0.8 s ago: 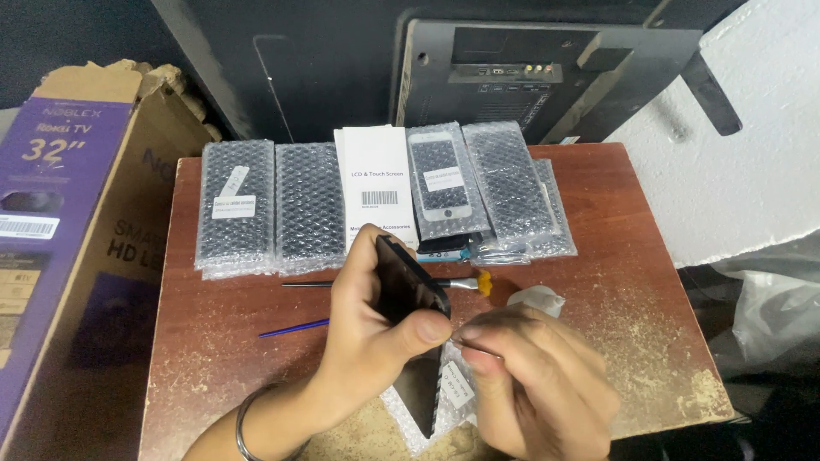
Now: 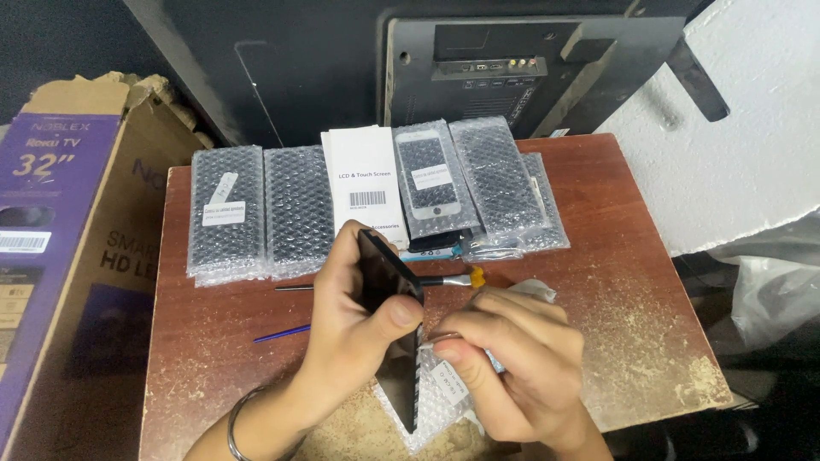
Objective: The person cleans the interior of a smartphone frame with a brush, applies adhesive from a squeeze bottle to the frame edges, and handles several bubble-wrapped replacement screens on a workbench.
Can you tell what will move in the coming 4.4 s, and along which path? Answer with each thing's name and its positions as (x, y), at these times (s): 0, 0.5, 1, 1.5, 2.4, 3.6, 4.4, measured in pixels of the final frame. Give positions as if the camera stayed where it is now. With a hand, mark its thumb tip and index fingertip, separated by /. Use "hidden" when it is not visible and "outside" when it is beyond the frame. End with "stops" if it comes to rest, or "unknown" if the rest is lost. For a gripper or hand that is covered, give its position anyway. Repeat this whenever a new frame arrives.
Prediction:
black smartphone: (391, 323) (229, 278) (177, 304) (187, 283) (254, 285) (228, 279) (233, 292)
small metal pry pick: (442, 338) (405, 346) (400, 344) (400, 344) (400, 344) (400, 344) hidden
black brush with yellow bristles: (381, 283) (381, 283) (369, 282) (402, 306) outside (336, 314) hidden
empty bubble wrap pouch with label: (436, 394) (436, 394) (436, 394) (436, 394) (436, 394) (436, 387) (397, 332)
left hand: (406, 306)/(384, 269) (249, 323)/(215, 232) (90, 267)/(179, 223) (101, 227)/(176, 206) (282, 244)/(245, 223) (229, 246)/(157, 228) (194, 254)/(119, 279)
right hand: (442, 342)/(443, 338) (401, 352)/(413, 341) (437, 291)/(445, 287) (427, 315)/(444, 299) (414, 394)/(415, 357) (459, 417)/(416, 344) (396, 367)/(413, 283)

